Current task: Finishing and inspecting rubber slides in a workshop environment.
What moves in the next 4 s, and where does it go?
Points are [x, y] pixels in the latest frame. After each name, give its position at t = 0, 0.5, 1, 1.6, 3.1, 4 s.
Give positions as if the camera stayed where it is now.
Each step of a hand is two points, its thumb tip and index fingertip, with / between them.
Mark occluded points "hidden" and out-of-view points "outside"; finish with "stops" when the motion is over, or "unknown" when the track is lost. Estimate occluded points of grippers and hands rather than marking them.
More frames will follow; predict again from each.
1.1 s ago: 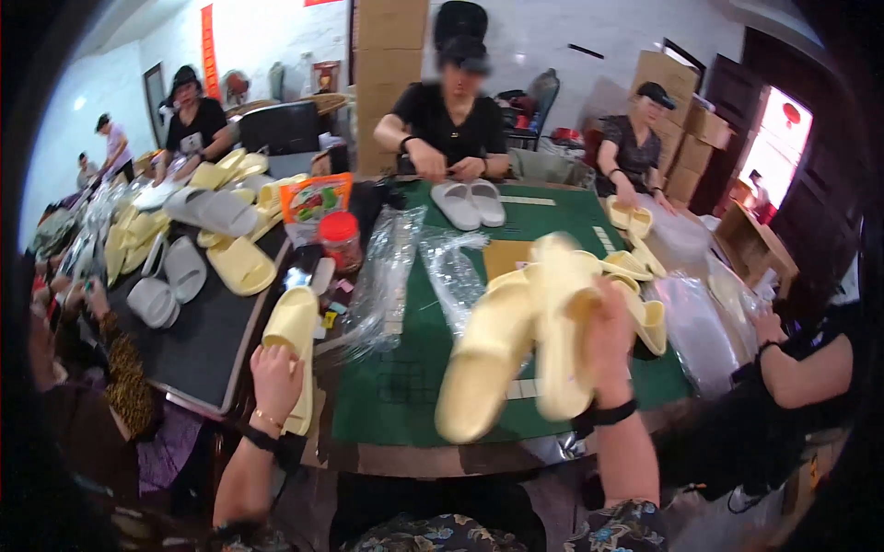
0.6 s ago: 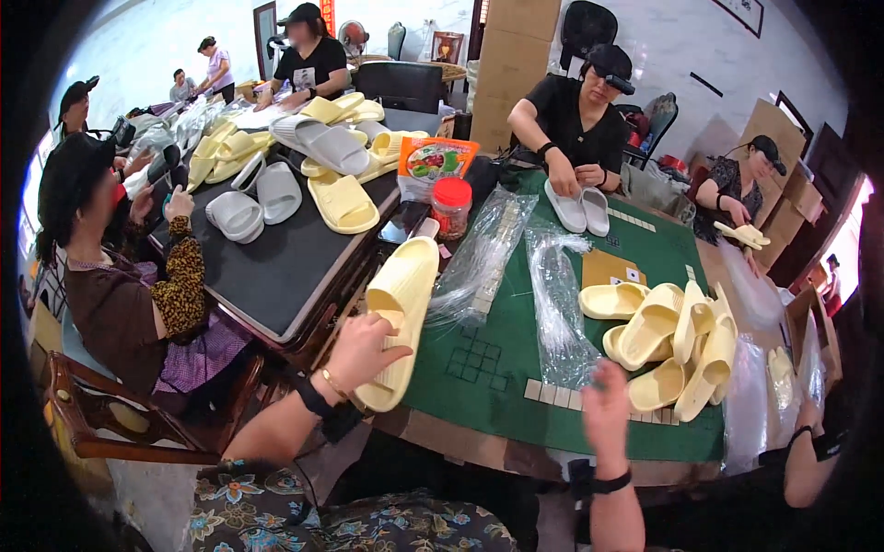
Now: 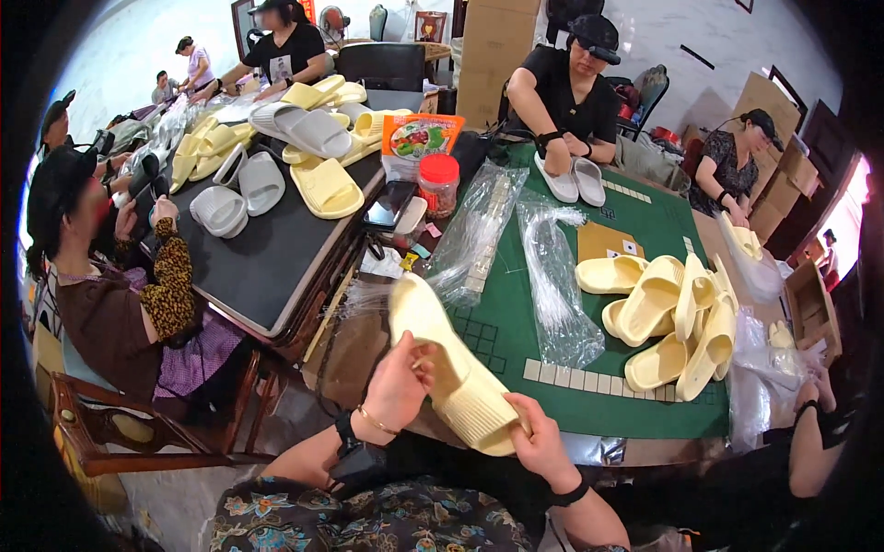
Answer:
pale yellow rubber slide: [424, 331] [429, 370] [450, 367] stops
pale yellow rubber slide with size sticker: [474, 400] [513, 437] [496, 427] [514, 400] [496, 389] [498, 398]
thin clear plastic tag fastener: hidden hidden hidden [403, 314] [426, 375] [458, 366]
left hand: [402, 329]/[423, 341] [422, 362]/[430, 381] [418, 387]/[414, 360] [411, 332]/[406, 334] [407, 371]/[415, 372] [448, 387]/[439, 363]
right hand: [518, 427]/[512, 396] [540, 389]/[525, 379] [518, 431]/[529, 389] [536, 400]/[558, 365] [485, 448]/[488, 447] [498, 404]/[501, 393]

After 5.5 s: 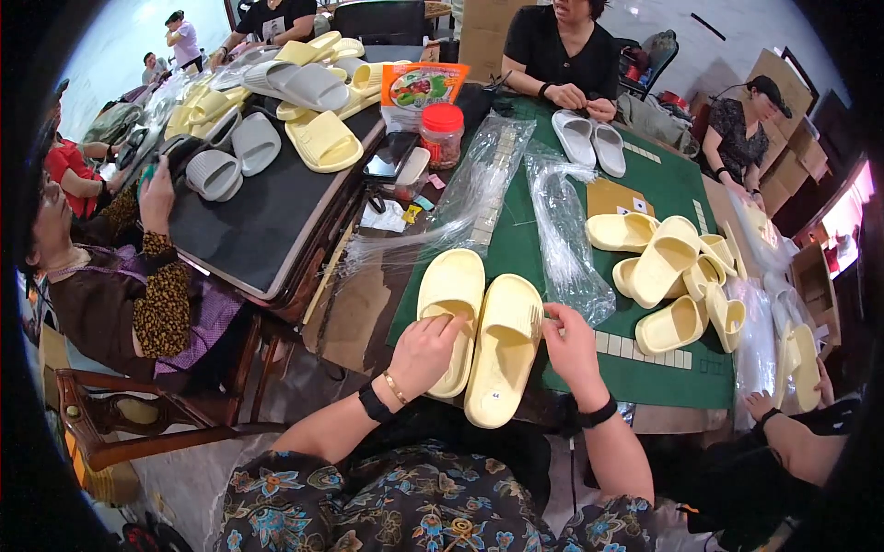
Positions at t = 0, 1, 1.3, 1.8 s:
thin clear plastic tag fastener: [503, 326] hidden hidden [503, 294]
left hand: [447, 337]/[460, 316] [451, 273]/[448, 275] [492, 287]/[490, 286] [494, 295]/[493, 292]
right hand: [545, 321]/[547, 308] [533, 299]/[537, 292] [529, 301]/[529, 289] [513, 300]/[511, 295]

